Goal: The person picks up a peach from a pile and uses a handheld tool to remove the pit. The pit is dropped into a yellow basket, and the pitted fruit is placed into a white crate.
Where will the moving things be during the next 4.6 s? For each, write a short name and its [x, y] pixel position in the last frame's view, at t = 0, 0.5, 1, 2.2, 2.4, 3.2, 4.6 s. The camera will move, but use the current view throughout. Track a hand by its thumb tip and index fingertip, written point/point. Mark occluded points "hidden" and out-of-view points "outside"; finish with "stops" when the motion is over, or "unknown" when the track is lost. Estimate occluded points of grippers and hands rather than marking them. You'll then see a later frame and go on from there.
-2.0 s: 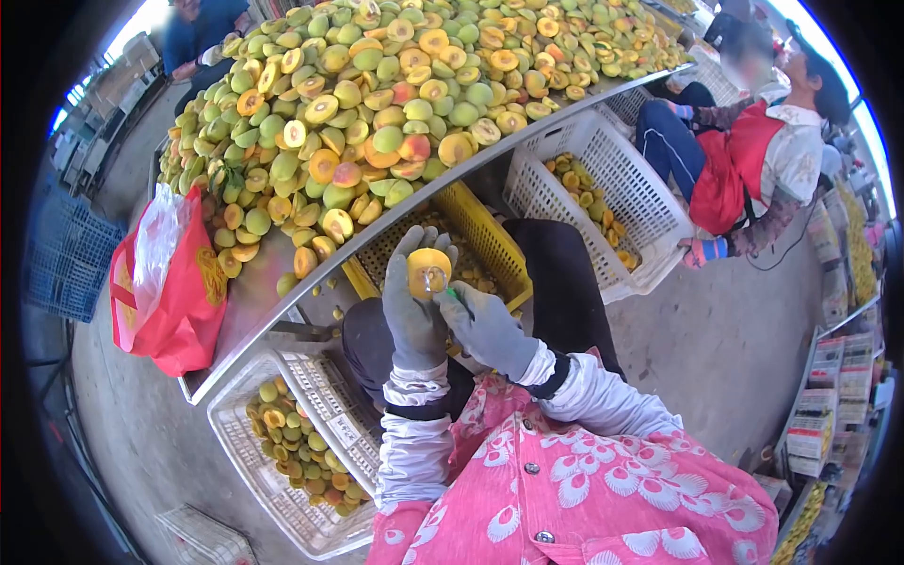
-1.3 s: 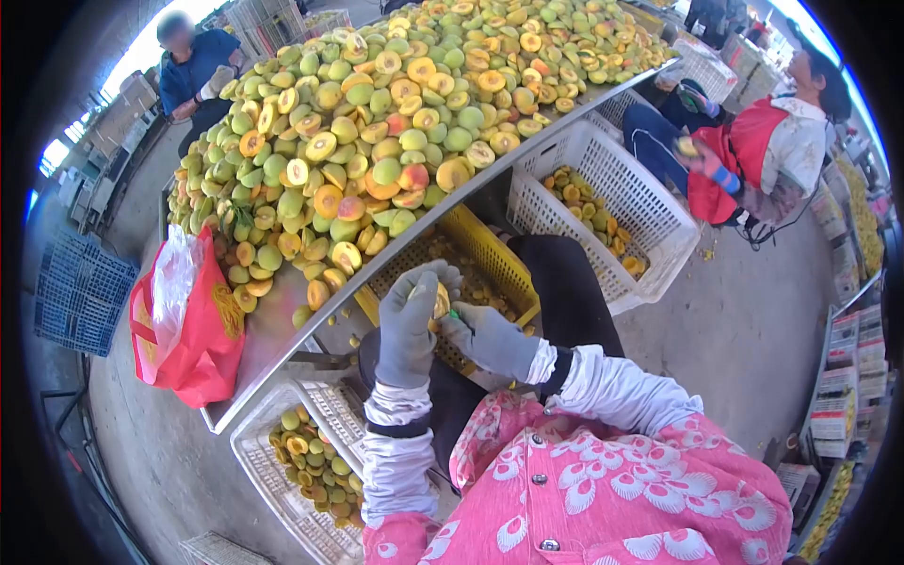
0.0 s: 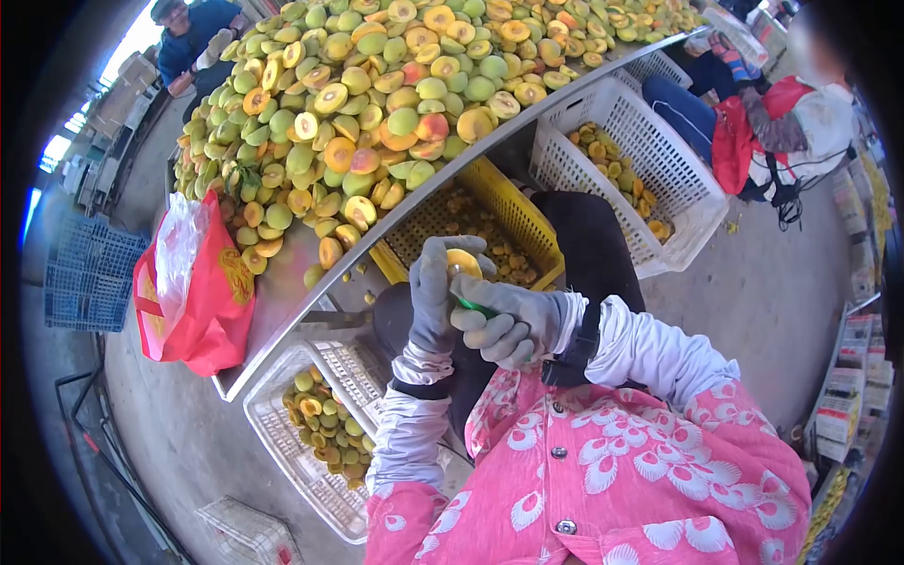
green-handled pitting tool: [469, 304] [461, 270] [492, 255] [425, 283] [430, 284] [420, 269] hidden
yellow peach half: [462, 266] [421, 265] [285, 379] hidden hidden hidden hidden
orange peach half: hidden hidden hidden [394, 278] [399, 273] [390, 263] [464, 255]
left hand: [432, 246]/[476, 246] [383, 256]/[421, 243] [309, 368]/[297, 367] [347, 277]/[382, 245] [361, 274]/[389, 245] [341, 243]/[389, 221] [442, 232]/[448, 221]
right hand: [464, 275]/[482, 318] [455, 269]/[459, 294] [485, 260]/[499, 259] [414, 296]/[433, 288] [419, 297]/[434, 290] [409, 284]/[415, 280] [447, 280]/[462, 323]

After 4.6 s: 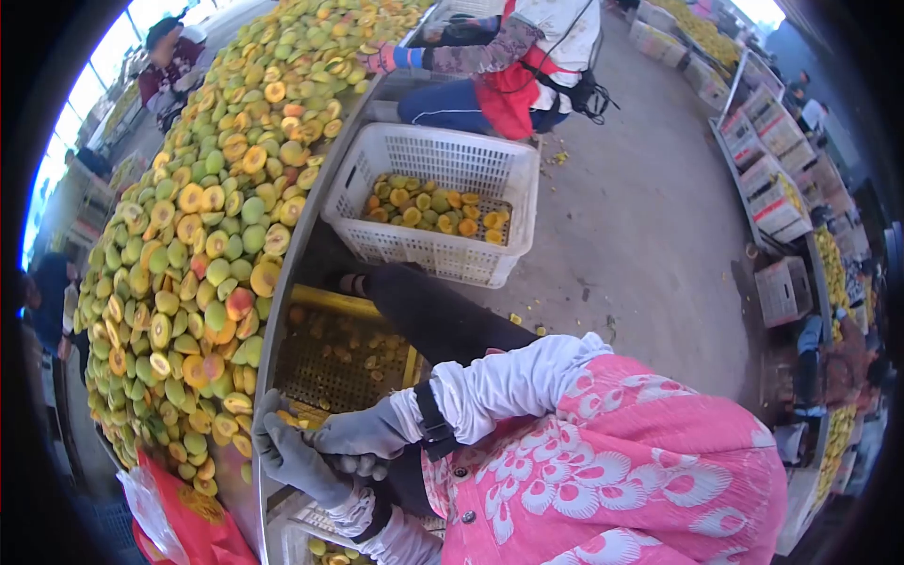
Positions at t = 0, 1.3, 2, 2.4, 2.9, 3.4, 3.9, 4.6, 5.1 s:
green-handled pitting tool: hidden hidden [328, 384] [316, 404] [323, 377] [313, 401] [276, 449] [283, 457] [308, 426]
orange peach half: [297, 420] [288, 435] [278, 424] [295, 415] [281, 550] hidden hidden hidden hidden
yellow-orange peach half: hidden hidden hidden hidden hidden [215, 432] [249, 452] [271, 448] hidden
left hand: [267, 419]/[271, 402] [251, 433]/[287, 414] [263, 432]/[261, 414] [282, 418]/[277, 412] [277, 537]/[269, 539] [215, 429]/[214, 432] [228, 468]/[235, 438] [247, 457]/[254, 427] [271, 500]/[265, 496]
right hand: [304, 442]/[335, 466] [297, 451]/[334, 473] [324, 397]/[334, 397] [321, 416]/[318, 399] [325, 391]/[335, 381] [314, 410]/[324, 405] [275, 462]/[284, 451] [280, 461]/[316, 472] [296, 419]/[322, 437]

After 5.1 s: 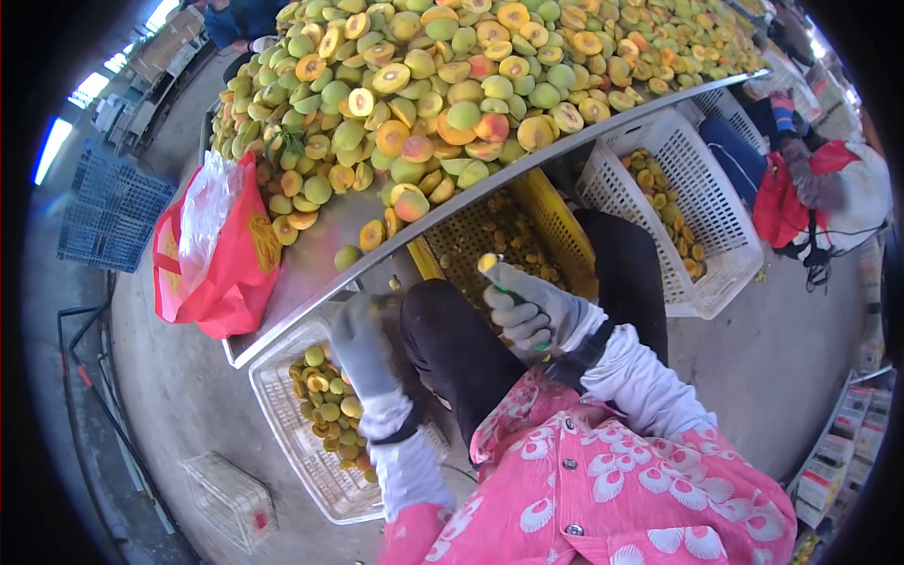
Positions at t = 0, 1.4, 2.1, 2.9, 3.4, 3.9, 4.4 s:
green-handled pitting tool: [501, 285] [457, 290] [479, 274] [499, 259] [537, 257] [513, 266] [465, 250]
yellow-green peach half: hidden [435, 272] [465, 261] [464, 255] hidden hidden hidden
pale green peach half: [316, 188] [316, 188] [316, 188] [316, 188] [316, 188] [354, 202] [426, 230]
peach pit with yellow flesh: hidden [439, 276] [465, 256] [485, 240] hidden hidden hidden
left hand: [364, 304]/[360, 295] [380, 252]/[432, 243] [439, 221]/[475, 245] [440, 228]/[463, 231] [372, 318]/[368, 319] [322, 198]/[326, 171] [403, 211]/[432, 197]
right hand: [496, 270]/[506, 306] [447, 303]/[451, 307] [470, 284]/[489, 329] [490, 267]/[500, 259] [528, 263]/[540, 261] [502, 274]/[512, 270] [452, 262]/[464, 262]

